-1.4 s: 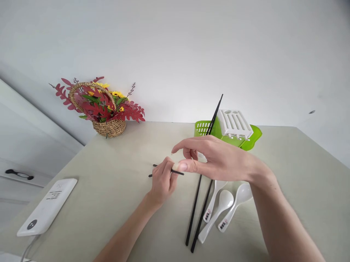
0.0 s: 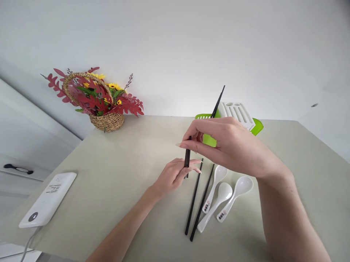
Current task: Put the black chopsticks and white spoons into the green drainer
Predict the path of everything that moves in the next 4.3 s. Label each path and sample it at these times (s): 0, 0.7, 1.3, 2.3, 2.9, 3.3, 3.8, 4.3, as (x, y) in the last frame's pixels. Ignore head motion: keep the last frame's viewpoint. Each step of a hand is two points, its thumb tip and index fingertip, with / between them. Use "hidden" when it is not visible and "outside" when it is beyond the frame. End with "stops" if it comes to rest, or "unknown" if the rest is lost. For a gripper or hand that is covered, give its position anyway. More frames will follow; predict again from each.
pair of black chopsticks: (188, 156) (193, 157) (199, 156) (199, 154) (199, 154) (195, 155) (198, 153) (194, 146)
left hand: (190, 167)/(201, 172) (195, 170)/(204, 168) (195, 168)/(202, 169) (196, 168)/(201, 167) (199, 173)/(202, 173) (199, 173)/(201, 176) (199, 171)/(201, 174) (193, 165)/(196, 167)
right hand: (182, 144)/(188, 149) (190, 144)/(197, 147) (197, 142)/(204, 146) (199, 140)/(207, 142) (198, 141)/(204, 144) (192, 149)/(196, 155) (191, 147)/(199, 153) (193, 131)/(200, 140)

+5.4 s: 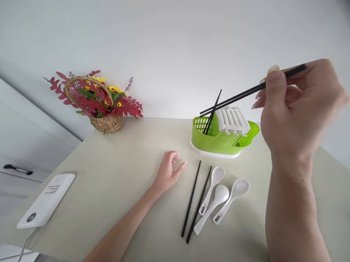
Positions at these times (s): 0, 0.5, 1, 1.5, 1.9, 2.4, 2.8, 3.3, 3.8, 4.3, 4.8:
pair of black chopsticks: (195, 202) (195, 202) (195, 202) (195, 202) (195, 202) (175, 170) (176, 165) (173, 164) (171, 164) (171, 164) (173, 162)
left hand: (184, 163)/(182, 156) (184, 164)/(184, 159) (184, 165)/(184, 160) (198, 183)/(187, 180) (202, 197)/(191, 187) (179, 170)/(180, 168) (181, 164)/(179, 165) (179, 162)/(176, 164) (177, 162)/(174, 163) (176, 162)/(174, 163) (177, 161)/(177, 162)

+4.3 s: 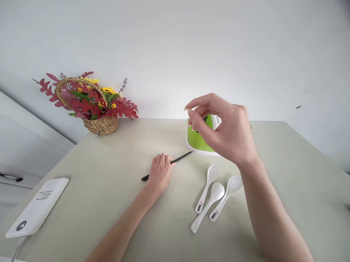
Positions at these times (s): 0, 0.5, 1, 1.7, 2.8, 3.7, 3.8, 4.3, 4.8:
pair of black chopsticks: (167, 165) (169, 163) (165, 153) (175, 159) (232, 99) (205, 114) stops
left hand: (172, 163)/(170, 164) (173, 162)/(174, 163) (161, 158)/(169, 160) (176, 165)/(183, 170) (184, 170)/(188, 175) (186, 173)/(187, 177) (186, 173)/(187, 177) (190, 179)/(187, 185) (201, 193)/(192, 196)
right hand: (193, 115)/(187, 114) (192, 115)/(187, 114) (177, 134)/(176, 129) (169, 147)/(173, 156) (258, 76)/(241, 89) (211, 109)/(211, 100) (214, 107)/(214, 98) (222, 106)/(215, 102) (263, 200)/(257, 195)

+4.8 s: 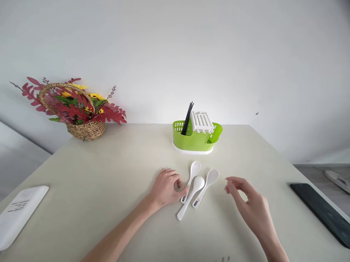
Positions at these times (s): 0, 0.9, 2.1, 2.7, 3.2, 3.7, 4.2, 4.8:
white spoon: (191, 180) (186, 171) (222, 204) (215, 222) (198, 227) (195, 207) (184, 185) (164, 119)
left hand: (186, 187)/(178, 190) (184, 176)/(175, 184) (203, 210)/(192, 218) (201, 195)/(192, 203) (196, 191)/(198, 208) (191, 178)/(191, 193) (173, 160)/(176, 171) (154, 121)/(155, 124)
right hand: (230, 184)/(227, 182) (232, 202)/(229, 201) (223, 208)/(215, 211) (215, 211)/(208, 225) (192, 214)/(197, 240) (194, 209)/(199, 233) (192, 216)/(190, 232) (185, 225)/(184, 236)

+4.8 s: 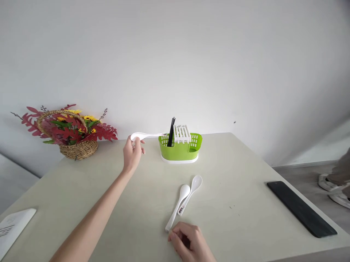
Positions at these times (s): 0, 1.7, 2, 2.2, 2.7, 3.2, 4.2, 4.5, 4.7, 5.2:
white spoon: (148, 136) (162, 138) (161, 141) stops
white spoon: (178, 205) (178, 205) (178, 205) (178, 205) (178, 205) (175, 201) (168, 191) (168, 200) (165, 203) (160, 163)
left hand: (140, 138)/(141, 141) (153, 136)/(163, 133) (146, 142)/(148, 134) (145, 151)/(145, 147) (154, 171)/(150, 162) (180, 195)/(176, 196) (172, 188)/(168, 201) (171, 196)/(165, 209) (169, 198)/(165, 212) (162, 175)/(168, 179)

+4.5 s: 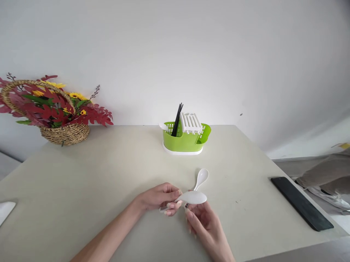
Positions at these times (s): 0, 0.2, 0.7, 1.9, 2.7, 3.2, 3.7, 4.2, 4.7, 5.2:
white spoon: (181, 199) (179, 203) (182, 156) (168, 133) (164, 131) stops
white spoon: (197, 186) (197, 186) (197, 186) (197, 186) (197, 186) (197, 186) (195, 191) (194, 192) (191, 195) (188, 175)
left hand: (182, 193)/(172, 206) (179, 196)/(172, 209) (168, 167)/(174, 171) (162, 166)/(164, 166) (162, 165)/(164, 166) (163, 165)/(164, 166) (164, 165)/(165, 166) (164, 166)/(165, 167) (163, 165)/(164, 166) (160, 164)/(159, 165)
right hand: (190, 209)/(186, 201) (184, 209)/(184, 187) (186, 155)/(182, 152) (163, 135)/(164, 133) (204, 170)/(196, 164) (213, 183)/(199, 172) (211, 180)/(197, 179) (211, 181)/(199, 182) (209, 186)/(198, 187) (193, 183)/(192, 181)

